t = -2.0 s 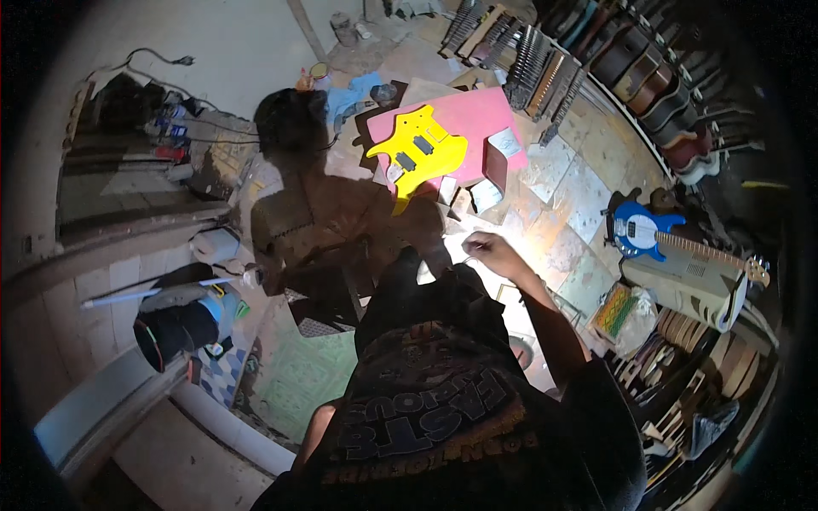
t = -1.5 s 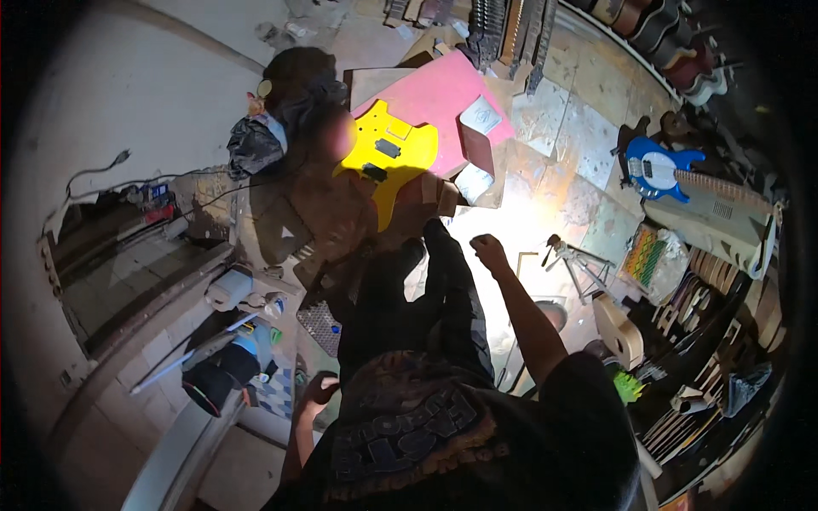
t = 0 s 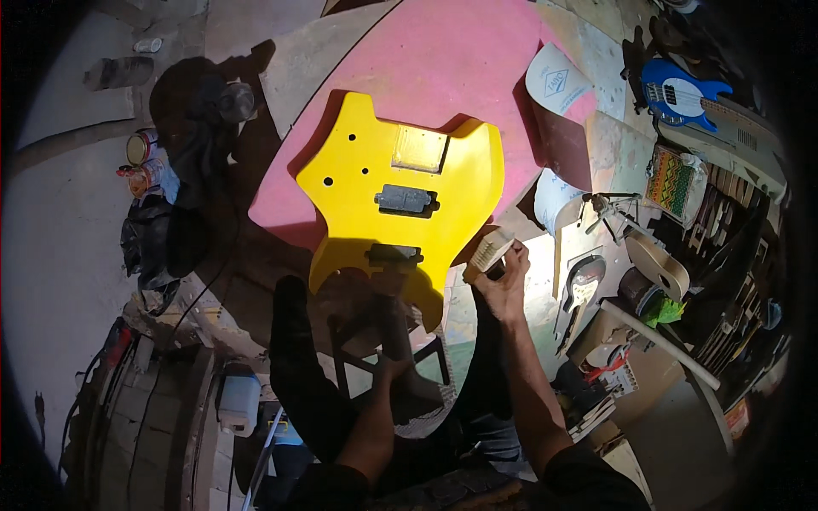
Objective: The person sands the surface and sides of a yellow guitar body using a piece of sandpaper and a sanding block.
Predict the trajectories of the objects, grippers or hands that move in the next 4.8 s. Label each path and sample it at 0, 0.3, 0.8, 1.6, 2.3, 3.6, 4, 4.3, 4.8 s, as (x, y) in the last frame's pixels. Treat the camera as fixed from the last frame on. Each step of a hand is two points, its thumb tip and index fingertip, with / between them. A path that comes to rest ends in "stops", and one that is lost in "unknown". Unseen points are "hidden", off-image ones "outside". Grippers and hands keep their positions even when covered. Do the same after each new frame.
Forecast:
wooden sanding block: (491, 250) (526, 265) (504, 338) (513, 415) (465, 429) (466, 218) (468, 200) (482, 157) (506, 186)
small pale piece of sandpaper: (498, 238) (532, 233) (496, 258) (446, 352) (447, 356) (452, 181) (453, 165) (468, 124) (490, 147)
dark plastic stool: (401, 373) (408, 336) (406, 296) hidden hidden hidden hidden hidden hidden
left hand: (406, 344)/(393, 338) (408, 300)/(398, 289) (429, 262)/(421, 238) (408, 354)/(416, 333) (418, 374)/(426, 352) (389, 166)/(347, 122) (388, 162)/(357, 120) stops
right hand: (470, 274)/(490, 240) (491, 276)/(509, 243) (470, 319)/(482, 276) (466, 376)/(494, 340) (445, 377)/(465, 349) (456, 190)/(460, 184) (454, 189)/(455, 179) (456, 164)/(456, 143) (465, 195)/(474, 176)

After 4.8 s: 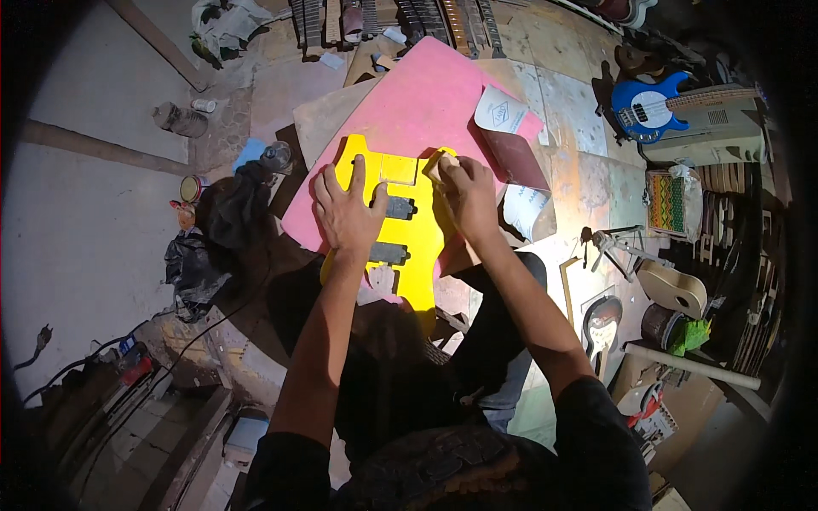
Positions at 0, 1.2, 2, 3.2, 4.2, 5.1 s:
wooden sanding block: (440, 169) (417, 274) (411, 270) (418, 225) (415, 200) (407, 257)
small pale piece of sandpaper: (444, 164) (418, 270) (412, 266) (419, 222) (416, 197) (406, 253)
right hand: (433, 203)/(437, 187) (421, 279)/(422, 269) (414, 275)/(416, 257) (425, 243)/(419, 217) (419, 225)/(412, 199) (411, 264)/(402, 249)

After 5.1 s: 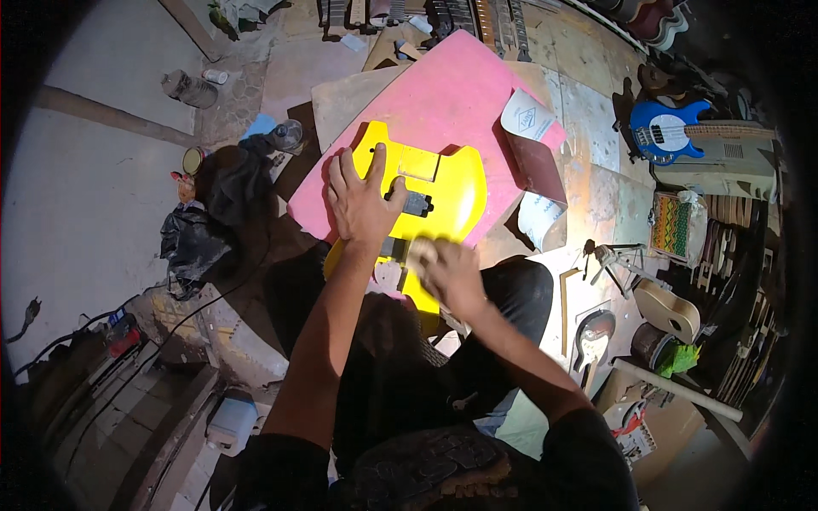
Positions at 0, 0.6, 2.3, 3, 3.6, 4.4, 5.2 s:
yellow guitar body: (409, 212) (407, 214) (408, 201) (414, 199) (416, 201) (425, 199) (426, 214)
wooden sanding block: (421, 254) (451, 173) (442, 178) (394, 235) (458, 185) (376, 177) (399, 124)
small pale piece of sandpaper: (421, 250) (453, 169) (444, 174) (394, 231) (461, 180) (378, 172) (401, 116)
left hand: (395, 182)/(378, 148) (404, 187)/(389, 150) (379, 189)/(350, 164) (372, 175)/(355, 161) (349, 187)/(338, 172) (335, 186)/(346, 180) (359, 186)/(350, 202)
right hand: (424, 262)/(417, 246) (453, 194)/(457, 165) (426, 205)/(427, 196) (402, 248)/(403, 233) (446, 213)/(451, 188) (382, 209)/(374, 186) (401, 143)/(399, 121)

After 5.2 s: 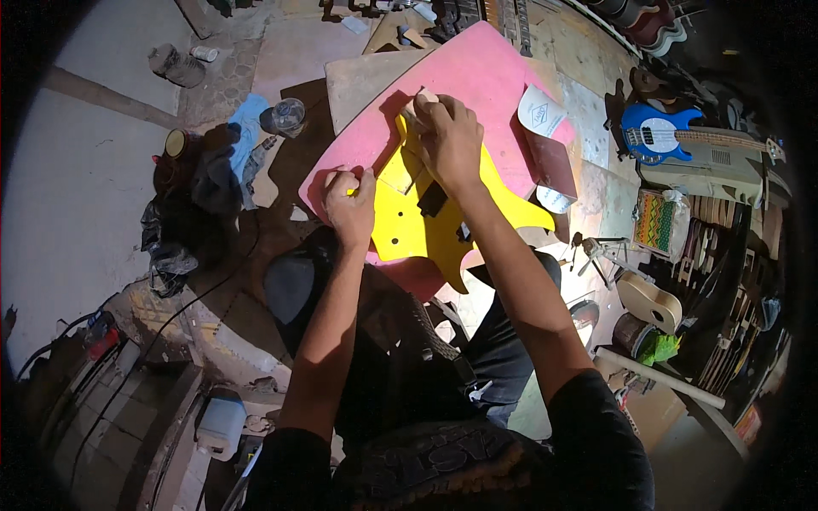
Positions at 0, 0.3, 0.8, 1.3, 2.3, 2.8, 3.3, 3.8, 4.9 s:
yellow guitar body: (438, 204) (437, 206) (431, 201) (434, 230) (436, 236) (429, 236) (431, 234) (412, 227) (502, 199)
wooden sanding block: (421, 110) (426, 139) (449, 181) (529, 193) (511, 183) (485, 197) (534, 166) (504, 208) (506, 207)
small pale piece of sandpaper: (423, 102) (428, 136) (448, 177) (524, 187) (505, 179) (478, 193) (528, 160) (503, 188) (475, 193)
left hand: (368, 173)/(357, 190) (364, 174)/(353, 192) (360, 174)/(351, 193) (367, 217)/(355, 231) (408, 199)/(395, 167) (404, 197)/(382, 165) (401, 199)/(372, 169) (362, 199)/(342, 188) (485, 209)/(448, 153)
right hand: (420, 131)/(421, 107) (429, 170)/(432, 139) (450, 200)/(459, 169) (519, 202)/(537, 183) (494, 197)/(502, 178) (481, 209)/(488, 185) (511, 179)/(524, 159) (514, 196)/(505, 188) (491, 201)/(508, 196)

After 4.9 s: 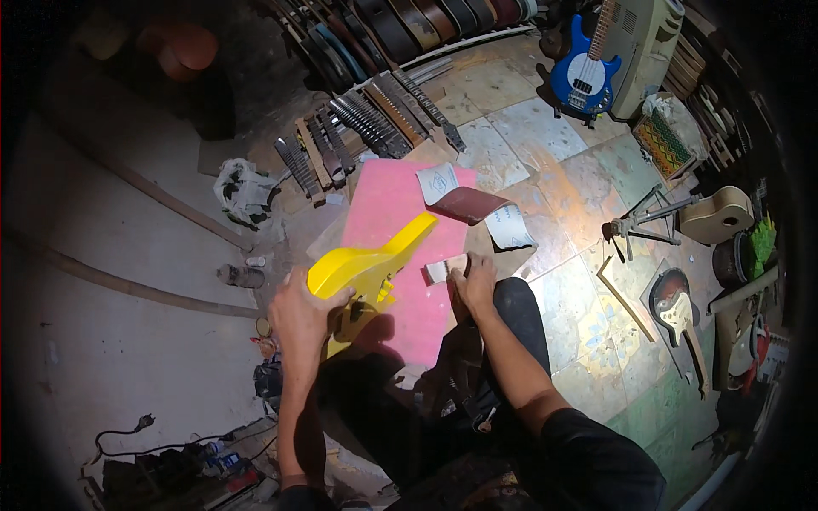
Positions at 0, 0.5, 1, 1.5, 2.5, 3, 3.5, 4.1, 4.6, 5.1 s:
yellow guitar body: (360, 281) (364, 285) (361, 295) (360, 308) (370, 311) (370, 313) (373, 311) (375, 313) (376, 308) (381, 311)
small pale piece of sandpaper: (437, 272) (422, 277) (456, 248) (394, 271) (422, 249) (404, 276) (386, 302) (382, 309) (379, 320) (391, 303)
left hand: (348, 292)/(311, 281) (352, 299)/(319, 280) (352, 323)/(318, 307) (350, 344)/(324, 332) (353, 356)/(327, 345) (352, 353)/(325, 342) (361, 352)/(336, 343) (364, 355)/(337, 346) (379, 346)/(351, 337) (389, 341)/(360, 329)
right hand: (452, 270)/(466, 257) (428, 284)/(430, 275) (454, 261)/(454, 249) (415, 287)/(398, 270) (431, 281)/(410, 256) (429, 296)/(404, 273) (420, 314)/(387, 294) (414, 324)/(381, 301) (400, 345)/(370, 325) (414, 342)/(384, 319)

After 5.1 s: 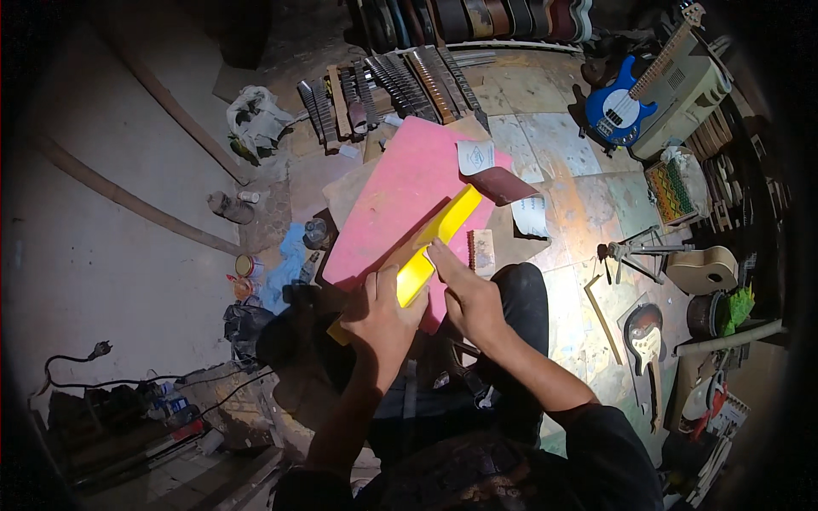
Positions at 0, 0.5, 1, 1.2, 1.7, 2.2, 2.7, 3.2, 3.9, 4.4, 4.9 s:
yellow guitar body: (419, 258) (417, 257) (402, 267) (394, 271) (395, 276) (397, 283) (411, 281) (415, 286) (414, 288) (409, 290) (405, 287)
small pale piece of sandpaper: (431, 252) (426, 254) (411, 253) (403, 258) (413, 267) (433, 276) (472, 281) (473, 303) (423, 344) (429, 335) (453, 309)
left hand: (418, 292)/(393, 272) (414, 291)/(389, 275) (389, 315)/(378, 293) (383, 320)/(377, 303) (383, 324)/(376, 310) (382, 322)/(363, 304) (402, 314)/(393, 298) (407, 322)/(396, 308) (416, 325)/(404, 313) (414, 329)/(403, 318) (408, 320)/(389, 311)
right hand: (443, 298)/(423, 266) (437, 295)/(420, 264) (431, 286)/(416, 249) (422, 292)/(409, 252) (420, 287)/(411, 257) (438, 285)/(421, 262) (482, 289)/(485, 275) (468, 311)/(466, 294) (437, 331)/(423, 317) (435, 326)/(421, 318) (449, 313)/(439, 296)

